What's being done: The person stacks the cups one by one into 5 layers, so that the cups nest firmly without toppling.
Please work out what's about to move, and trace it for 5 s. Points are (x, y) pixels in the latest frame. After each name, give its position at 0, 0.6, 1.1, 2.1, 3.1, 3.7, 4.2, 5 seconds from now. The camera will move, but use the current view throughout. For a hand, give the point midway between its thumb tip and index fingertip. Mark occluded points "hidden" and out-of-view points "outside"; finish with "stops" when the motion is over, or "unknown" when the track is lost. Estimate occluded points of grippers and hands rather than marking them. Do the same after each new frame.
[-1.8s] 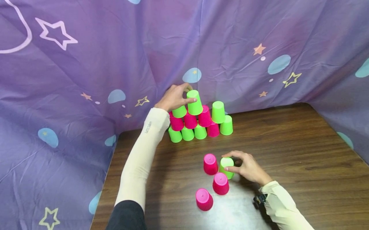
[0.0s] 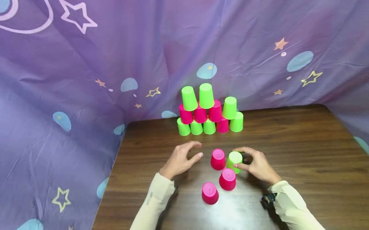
green plastic cup: (234, 162) (235, 150) (234, 127) (224, 94) stops
pink plastic cup: (210, 193) (210, 193) (210, 193) (210, 194) (210, 194) (210, 194) (209, 194) (205, 188)
left hand: (207, 149) (214, 182) (216, 188) (216, 189) (216, 188) (216, 188) (216, 189) (209, 182)
right hand: (237, 157) (237, 144) (236, 121) (225, 87) (224, 86) (229, 86) (241, 98) (231, 160)

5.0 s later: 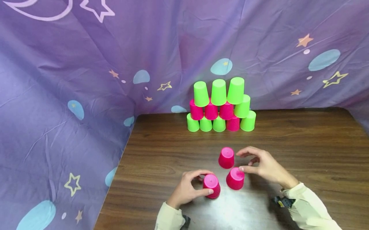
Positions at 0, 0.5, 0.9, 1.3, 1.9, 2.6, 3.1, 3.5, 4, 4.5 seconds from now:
pink plastic cup: (212, 186) (209, 168) (208, 154) (200, 130) (201, 114) (204, 82) (207, 76) stops
left hand: (218, 180) (215, 163) (214, 147) (206, 124) (207, 107) (210, 74) (214, 67) (216, 65) (215, 66) (213, 69)
right hand: (241, 161) (237, 172) (237, 174) (237, 175) stops

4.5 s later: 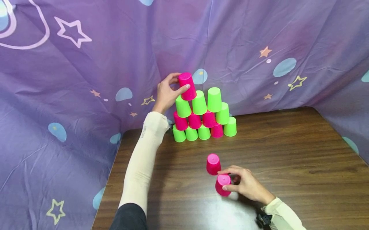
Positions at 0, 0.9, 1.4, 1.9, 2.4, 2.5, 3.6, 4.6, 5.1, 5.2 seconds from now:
pink plastic cup: (224, 185) (222, 184) (221, 183) (222, 183) (222, 183) (222, 183) (221, 147) (206, 86) (203, 83) (203, 83)
pink plastic cup: (213, 164) (213, 164) (213, 164) (213, 164) (213, 164) (213, 164) (212, 166) (204, 175) (202, 179) (201, 179)
left hand: (190, 81) (184, 104) (209, 146) (218, 157) (218, 157) (218, 158) (216, 159) (208, 167) (205, 171) (205, 171)
right hand: (225, 179) (224, 178) (223, 177) (223, 177) (224, 175) (224, 174) (223, 140) (208, 80) (206, 75) (206, 75)

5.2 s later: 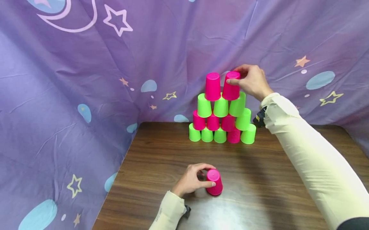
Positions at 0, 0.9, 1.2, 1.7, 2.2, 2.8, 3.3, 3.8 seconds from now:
pink plastic cup: (214, 182) (209, 175) (209, 170) (211, 151) (213, 125) (216, 82) (224, 68) (223, 61)
left hand: (220, 174) (214, 168) (214, 163) (217, 146) (217, 119) (221, 71) (227, 55) (228, 50)
right hand: (234, 78) (244, 77) (254, 86) (254, 122) (245, 156) (245, 168) (248, 171) (248, 171)

